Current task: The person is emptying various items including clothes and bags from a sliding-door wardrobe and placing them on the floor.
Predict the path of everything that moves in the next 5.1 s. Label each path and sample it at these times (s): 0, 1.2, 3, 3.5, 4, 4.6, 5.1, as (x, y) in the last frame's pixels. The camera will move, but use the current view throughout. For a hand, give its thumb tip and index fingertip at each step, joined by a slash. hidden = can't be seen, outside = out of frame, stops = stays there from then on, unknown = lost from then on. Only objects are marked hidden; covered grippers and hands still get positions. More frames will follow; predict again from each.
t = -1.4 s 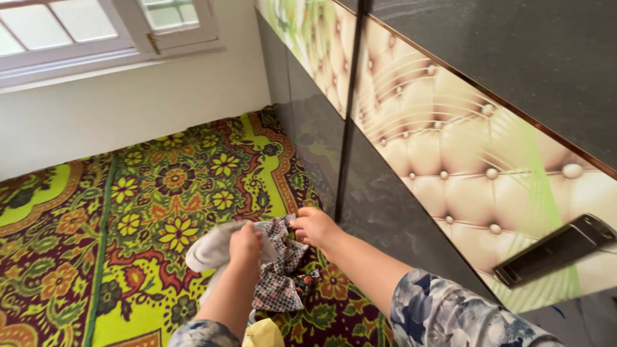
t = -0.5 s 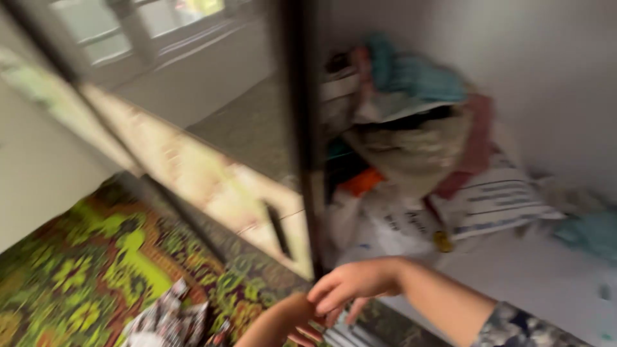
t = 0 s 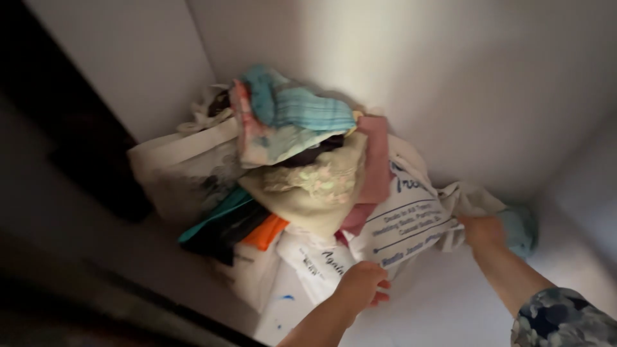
small white cloth: (469, 202) (469, 207) outside outside outside outside outside
pale blue garment: (518, 229) (518, 229) hidden hidden outside outside outside
left hand: (383, 273)/(385, 272) (386, 237)/(377, 222) outside/(292, 314) unknown
right hand: (457, 213)/(459, 222) (488, 209)/(485, 208) unknown

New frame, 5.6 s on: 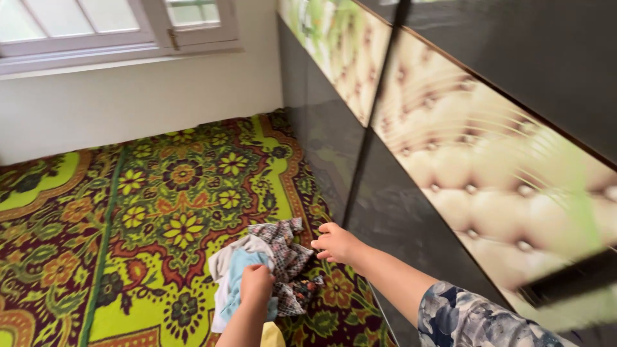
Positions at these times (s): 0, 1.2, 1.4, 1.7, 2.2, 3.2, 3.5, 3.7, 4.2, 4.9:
left hand: (266, 269)/(265, 267) (616, 310)/(608, 294) outside/(613, 271) outside outside outside outside outside (588, 210)/(554, 187) (612, 296)/(572, 273)
right hand: (314, 243)/(321, 229) outside outside outside outside outside outside outside outside outside

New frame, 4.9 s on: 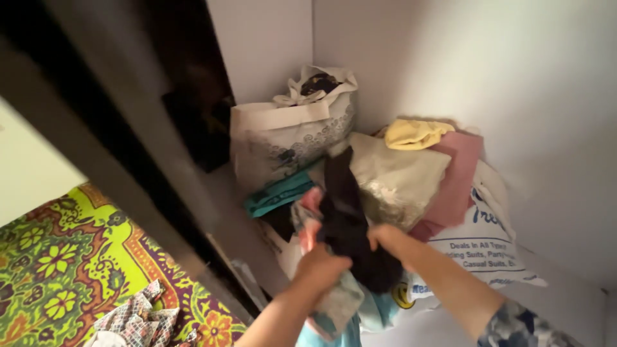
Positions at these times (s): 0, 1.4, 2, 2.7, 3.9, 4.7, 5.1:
turquoise striped floral garment: (333, 294) outside outside outside outside hidden hidden
black garment: (352, 227) (83, 346) outside outside outside hidden hidden
left hand: (347, 263)/(330, 249) outside outside outside (142, 295)/(148, 302) (372, 273)/(375, 272) (356, 217)/(350, 211)
right hand: (371, 244)/(371, 246) (48, 341)/(59, 323) outside outside/(24, 284) outside/(111, 344) (389, 209)/(395, 201) (388, 178)/(423, 168)

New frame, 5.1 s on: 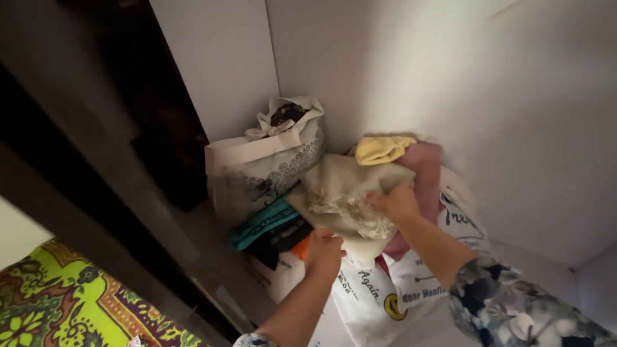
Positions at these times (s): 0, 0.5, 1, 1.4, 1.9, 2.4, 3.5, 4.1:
cream embroidered garment: (352, 200) (358, 195) (366, 192) (313, 205) (342, 180) (296, 152) (266, 162) (334, 217)
dusty pink and white clothes bunch: (425, 178) (425, 178) (425, 178) (391, 200) (369, 189) (351, 179) (348, 180) (420, 189)
left hand: (341, 240)/(333, 234) (360, 226)/(331, 200) (355, 201)/(333, 182) (303, 206)/(283, 207) (369, 211)/(328, 174) (323, 173)/(305, 165) (299, 174)/(270, 163) (334, 200)/(340, 201)
right hand: (366, 196)/(398, 181) (391, 173)/(391, 169) (404, 153)/(402, 157) (377, 211)/(394, 189) (366, 163)/(352, 166) (354, 230)/(366, 202) (368, 174)/(354, 172) (440, 171)/(428, 167)

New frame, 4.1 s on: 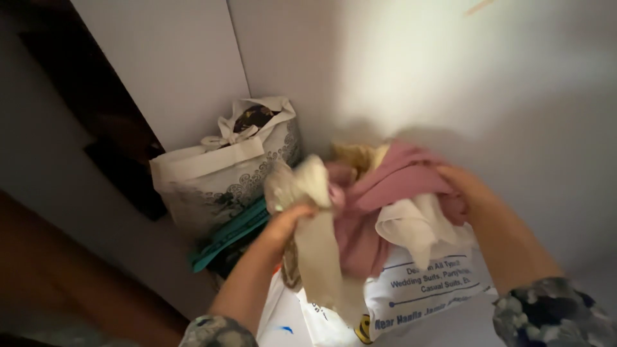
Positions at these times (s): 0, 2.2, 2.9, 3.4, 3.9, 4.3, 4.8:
cream embroidered garment: (310, 227) outside outside outside outside outside outside
dusty pink and white clothes bunch: (400, 198) outside outside outside outside outside outside
left hand: (311, 209)/(318, 209) outside outside outside outside outside outside
right hand: (420, 178)/(408, 175) outside outside outside outside outside outside

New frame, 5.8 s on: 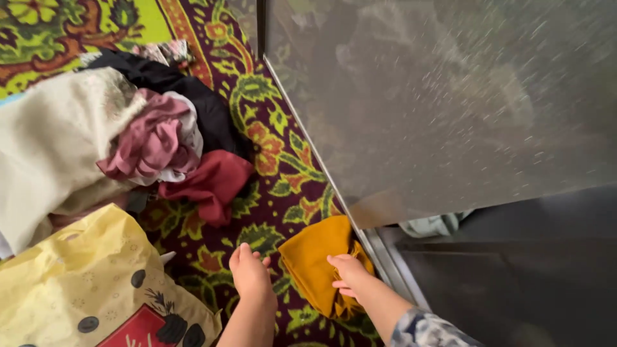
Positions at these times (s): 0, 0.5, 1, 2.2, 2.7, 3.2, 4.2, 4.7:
mustard yellow cloth: (320, 262) (319, 252) (222, 238) hidden hidden hidden hidden hidden
left hand: (244, 246)/(246, 248) (262, 263)/(243, 253) (186, 249)/(178, 226) (0, 108)/outside (299, 142)/(272, 140) (497, 328)/(481, 321) unknown
right hand: (331, 260)/(335, 262) (317, 254)/(309, 264) (274, 208)/(263, 242) (245, 103)/(224, 133) (429, 217)/(366, 239) outside outside outside

